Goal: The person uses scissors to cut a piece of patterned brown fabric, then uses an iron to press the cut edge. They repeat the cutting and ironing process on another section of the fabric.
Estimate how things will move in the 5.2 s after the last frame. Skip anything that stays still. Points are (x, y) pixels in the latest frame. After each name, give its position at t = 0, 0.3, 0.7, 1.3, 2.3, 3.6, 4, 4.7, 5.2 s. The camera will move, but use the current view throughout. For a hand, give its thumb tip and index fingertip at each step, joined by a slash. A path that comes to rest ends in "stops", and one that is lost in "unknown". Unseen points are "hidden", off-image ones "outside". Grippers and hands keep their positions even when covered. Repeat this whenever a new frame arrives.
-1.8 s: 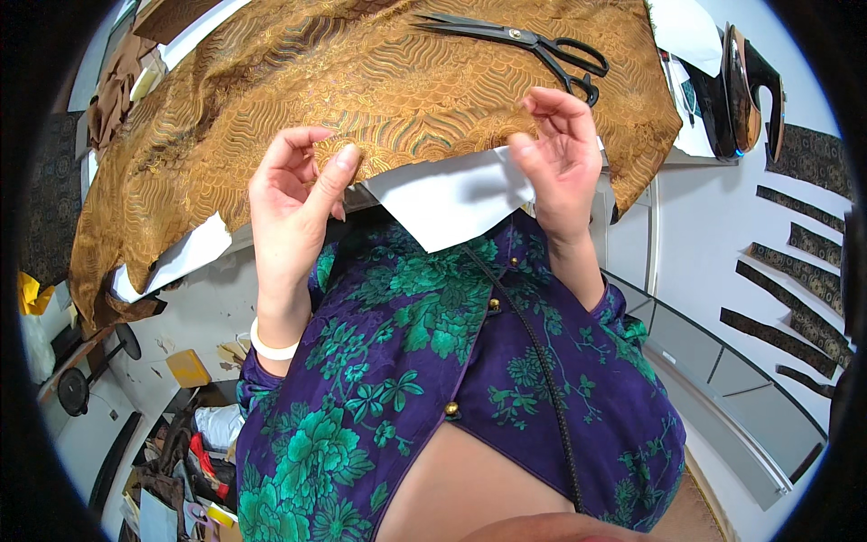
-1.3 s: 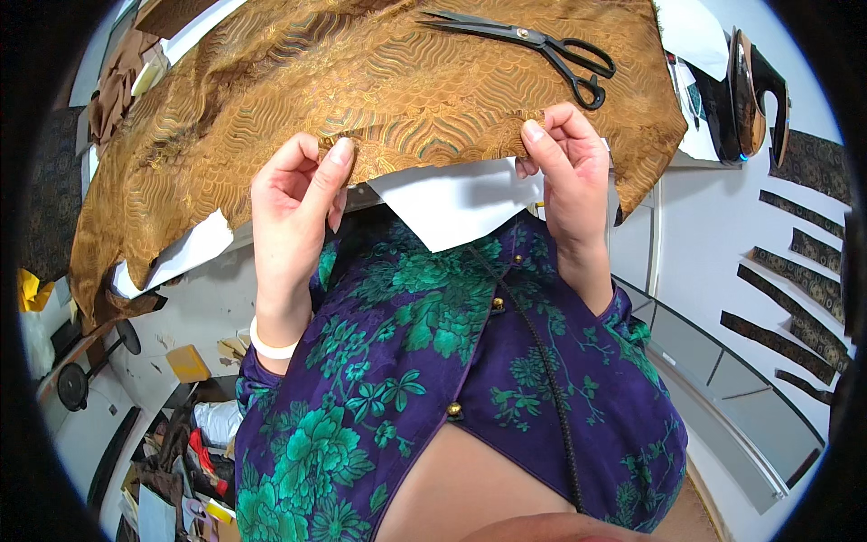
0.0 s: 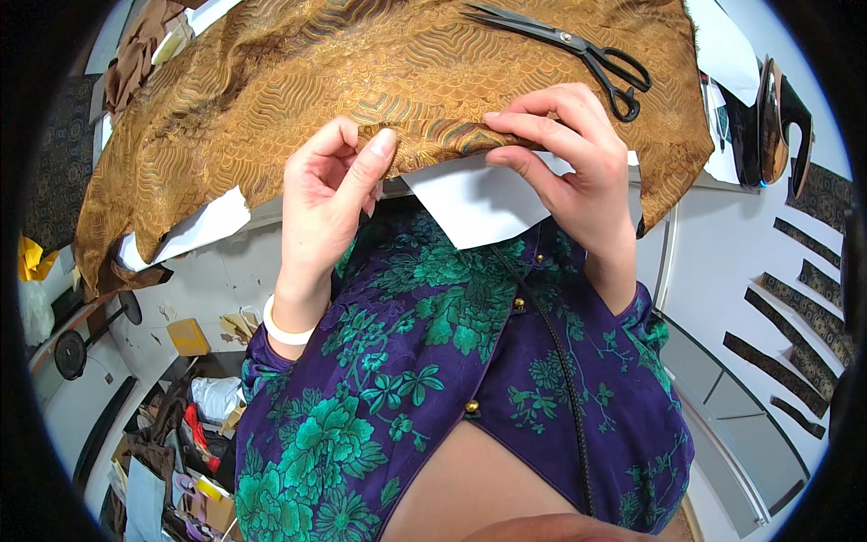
brown patterned fabric piece with yellow lining: (450, 137) (448, 138) (450, 138) (467, 140) (498, 135) (467, 138) stops
left hand: (389, 135)/(368, 166) (392, 138)/(367, 170) (393, 137)/(370, 169) (457, 156)/(452, 122) (465, 156)/(464, 130) (345, 128)/(342, 114) (367, 140)/(369, 171) (368, 142)/(370, 167) (366, 149)/(366, 169)
right hand: (492, 163)/(497, 119) (489, 167)/(491, 120) (491, 155)/(491, 120) (490, 158)/(493, 125) (574, 115)/(565, 134) (556, 127)/(558, 117) (561, 129)/(563, 119) (575, 122)/(569, 134) (579, 122)/(569, 138)

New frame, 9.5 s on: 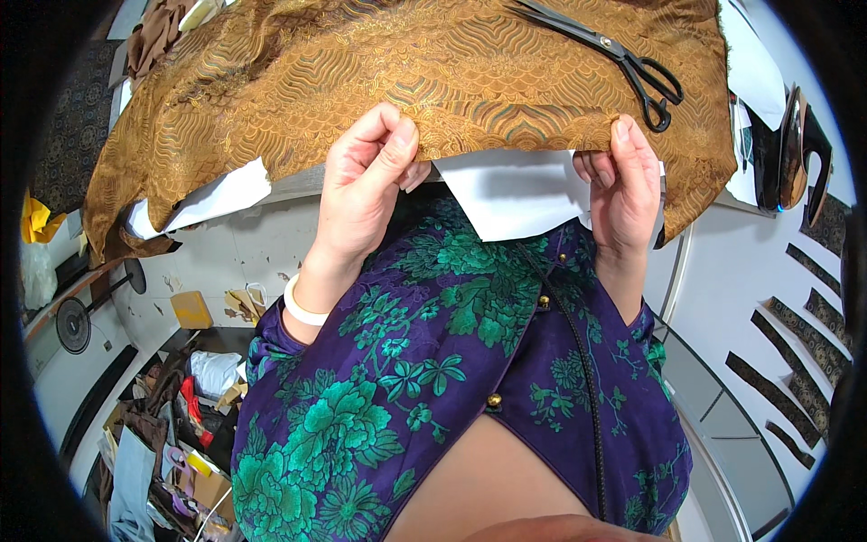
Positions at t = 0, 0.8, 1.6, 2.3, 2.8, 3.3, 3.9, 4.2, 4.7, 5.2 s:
brown patterned fabric piece with yellow lining: (512, 127) (514, 128) (517, 126) (518, 129) (522, 124) (533, 125) (297, 64) (275, 73) (227, 83) (225, 80)
left hand: (406, 126)/(407, 149) (412, 129)/(404, 146) (421, 139)/(477, 123) (490, 146)/(500, 114) (498, 148)/(499, 119) (512, 146)/(515, 116) (289, 65)/(316, 33) (262, 79)/(288, 47) (229, 86)/(246, 54) (236, 88)/(246, 54)
right hand: (619, 124)/(607, 137) (613, 126)/(606, 136) (588, 128)/(588, 115) (530, 142)/(543, 110) (540, 141)/(554, 105) (535, 144)/(551, 99) (569, 118)/(586, 81) (551, 122)/(561, 87) (535, 123)/(543, 91) (531, 124)/(539, 91)

